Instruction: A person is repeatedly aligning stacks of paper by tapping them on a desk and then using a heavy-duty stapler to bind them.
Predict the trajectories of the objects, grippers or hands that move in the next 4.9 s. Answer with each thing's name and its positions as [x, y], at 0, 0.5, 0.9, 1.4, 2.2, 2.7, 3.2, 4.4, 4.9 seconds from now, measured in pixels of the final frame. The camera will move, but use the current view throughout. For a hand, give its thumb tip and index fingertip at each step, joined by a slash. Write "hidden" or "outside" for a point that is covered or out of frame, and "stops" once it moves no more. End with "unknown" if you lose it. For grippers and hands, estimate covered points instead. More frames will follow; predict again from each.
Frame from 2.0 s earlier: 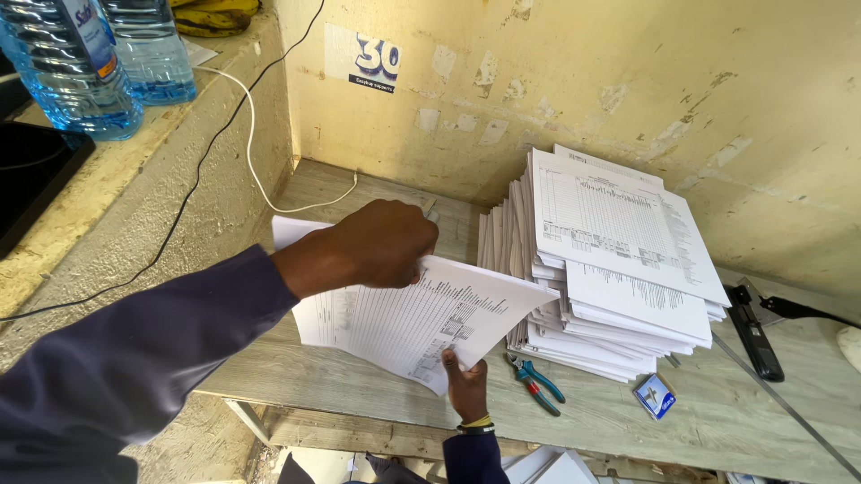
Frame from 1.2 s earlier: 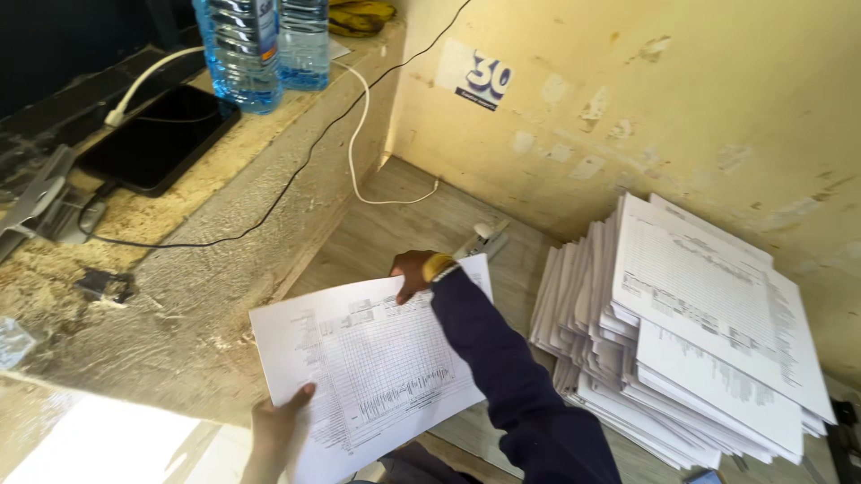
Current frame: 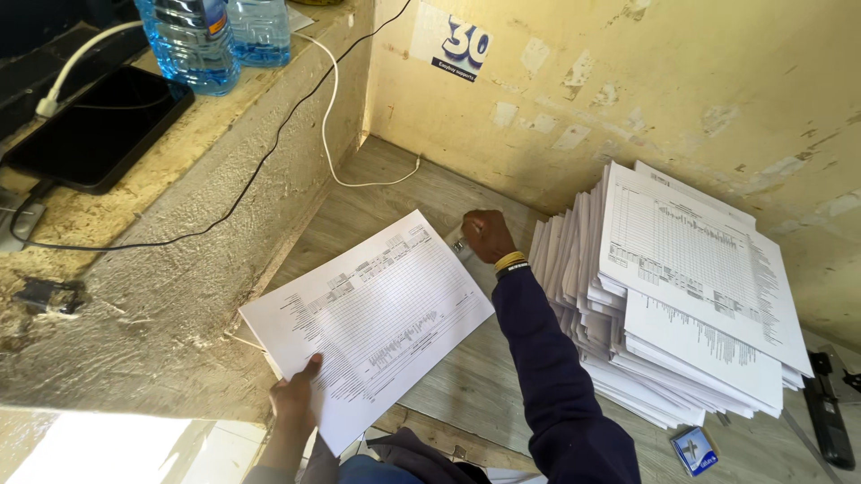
bundle of printed forms: [367, 320] [366, 347] [364, 347] [357, 340] [355, 330] [354, 328] [352, 324] [360, 318] [357, 335]
grey heavy-duty stapler: [461, 241] [484, 264] [484, 264] [484, 264] [484, 264] [484, 264] [484, 264] [484, 279] [473, 279]
left hand: [322, 356]/[284, 386] [306, 374]/[296, 381] [306, 375]/[298, 385] [306, 373]/[289, 391] [312, 367]/[294, 387] [310, 367]/[293, 382] [310, 364]/[291, 393] [317, 356]/[307, 369] [307, 363]/[290, 377]
right hand: [467, 222]/[479, 236] [478, 263]/[476, 257] [460, 387]/[434, 403] [475, 332]/[464, 341] [469, 312]/[460, 323] [466, 309]/[458, 325] [529, 253]/[509, 254] [423, 312]/[425, 318] [464, 255]/[459, 265]

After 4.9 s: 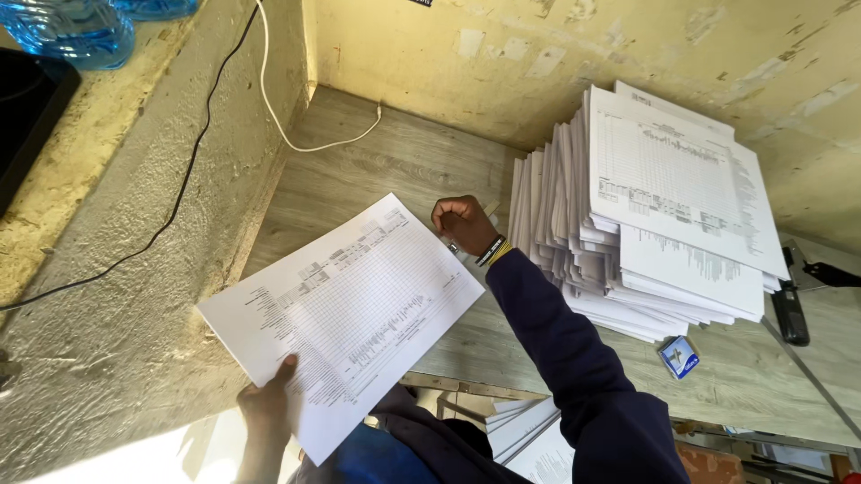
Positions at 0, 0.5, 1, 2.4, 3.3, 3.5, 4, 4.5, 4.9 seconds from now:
bundle of printed forms: [343, 317] [360, 328] [372, 328] [370, 327] [343, 346] [347, 349] [357, 355] [357, 353] [353, 348]
left hand: [296, 357]/[281, 372] [317, 369]/[306, 391] [332, 375]/[320, 407] [334, 375]/[328, 396] [285, 382]/[280, 388] [293, 383]/[286, 391] [299, 386]/[296, 395] [299, 384]/[296, 390] [294, 378]/[289, 380]
right hand: [443, 220]/[440, 231] [446, 221]/[439, 231] [448, 222]/[439, 232] [413, 274]/[408, 282] [426, 209]/[420, 219] [417, 207]/[419, 217] [423, 208]/[421, 216] stops

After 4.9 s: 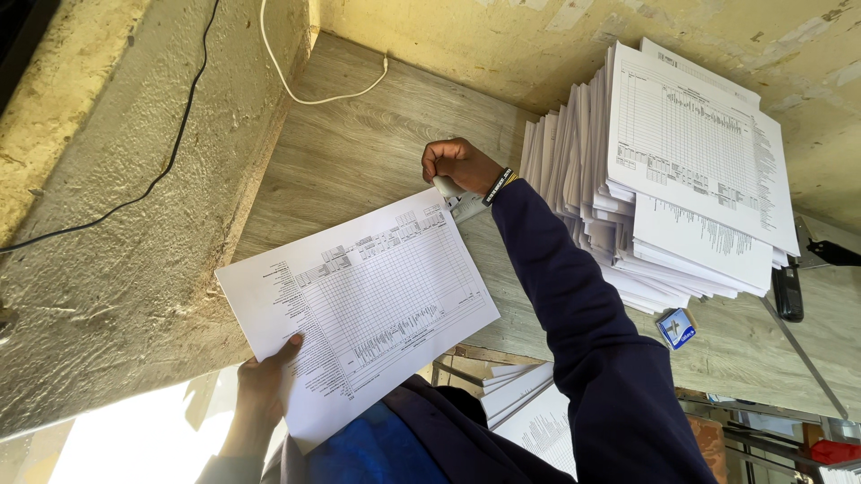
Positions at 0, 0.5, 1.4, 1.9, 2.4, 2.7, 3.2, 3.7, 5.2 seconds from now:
bundle of printed forms: [359, 309] [359, 307] [354, 307] [355, 312] [352, 314] [367, 320] [447, 346] [452, 349] outside
grey heavy-duty stapler: [457, 203] [456, 204] [464, 184] [463, 196] [462, 208] stops
left hand: [300, 337]/[295, 338] [302, 333]/[296, 332] [303, 331]/[299, 344] [298, 338]/[294, 346] [296, 352]/[290, 361] [315, 372]/[309, 369] [333, 399]/[352, 384] [355, 335]/[360, 350] [374, 311]/[383, 313]
right hand: [435, 170]/[433, 176] [434, 171]/[433, 178] [399, 193]/[393, 201] [420, 179]/[406, 179] [445, 355]/[439, 366] [433, 347]/[434, 336] [514, 363]/[513, 341] [534, 361]/[531, 330] outside

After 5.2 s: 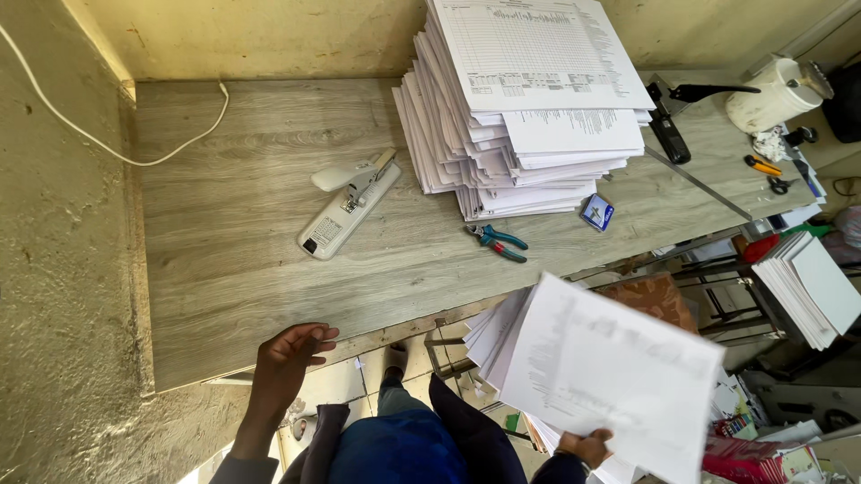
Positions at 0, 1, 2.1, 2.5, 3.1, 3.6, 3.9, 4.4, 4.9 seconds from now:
bundle of printed forms: [612, 376] [577, 382] [557, 341] stops
bundle of printed forms: [535, 51] [535, 51] [542, 50] [541, 53] [524, 53] [406, 242] [351, 301] [334, 324] [336, 318]
grey heavy-duty stapler: [350, 204] [350, 204] [342, 159] [329, 148] [314, 158] stops
left hand: [318, 332]/[329, 330] [330, 323]/[323, 310] [349, 203]/[304, 192] [341, 188]/[296, 180] [319, 235]/[288, 218] [277, 327]/[321, 304] [281, 351]/[284, 344] [245, 344]/[243, 331] [246, 317]/[246, 315]
right hand: [585, 430]/[611, 432] [569, 446]/[566, 434] [509, 120]/[509, 91] [503, 114]/[498, 89] [540, 72]/[546, 79] [410, 326]/[383, 310] [346, 394]/[325, 390] [466, 309]/[473, 319] [441, 284]/[435, 287]

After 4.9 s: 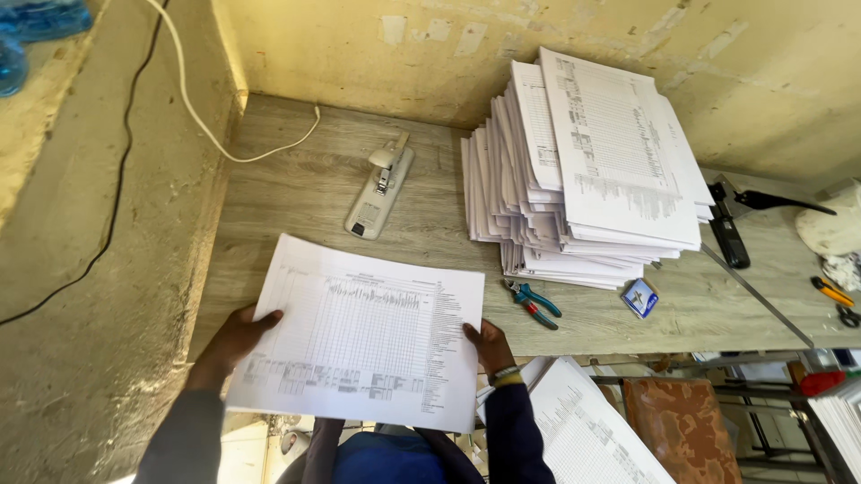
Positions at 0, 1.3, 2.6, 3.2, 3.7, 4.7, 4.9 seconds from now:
bundle of printed forms: [361, 336] [401, 257] [412, 269] [402, 280] [382, 275] [406, 239] [404, 241]
left hand: [283, 313]/[283, 312] [302, 258]/[289, 265] [316, 276]/[301, 267] [293, 282]/[285, 267] [442, 265]/[448, 265] [351, 250]/[332, 262] [348, 252]/[330, 255]
right hand: [468, 327]/[462, 329] [535, 266]/[531, 255] [513, 285]/[517, 272] [500, 291]/[503, 270] [493, 295]/[499, 275] [474, 275]/[471, 272] [469, 276]/[465, 271]

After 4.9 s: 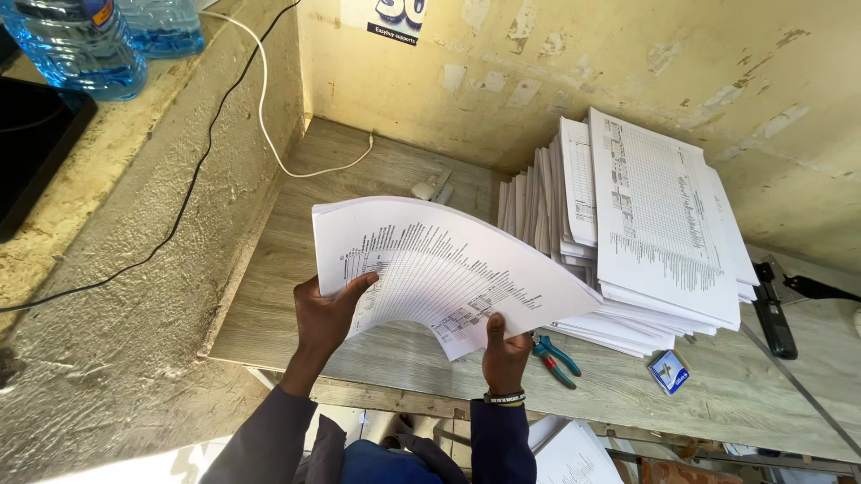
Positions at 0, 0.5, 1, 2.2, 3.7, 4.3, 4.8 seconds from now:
bundle of printed forms: [437, 273] [444, 284] [446, 285] [469, 278] [446, 281] [448, 287] [460, 269]
left hand: [383, 275]/[366, 275] [385, 289]/[372, 282] [378, 258]/[368, 266] [387, 306]/[394, 285] [380, 293]/[367, 288] [378, 228]/[382, 225] [385, 266]/[369, 278]
right hand: [495, 318]/[491, 312] [495, 324]/[487, 332] [492, 325]/[484, 329] [468, 326]/[461, 336] [498, 326]/[494, 341] [491, 324]/[491, 344] [509, 311]/[501, 311]

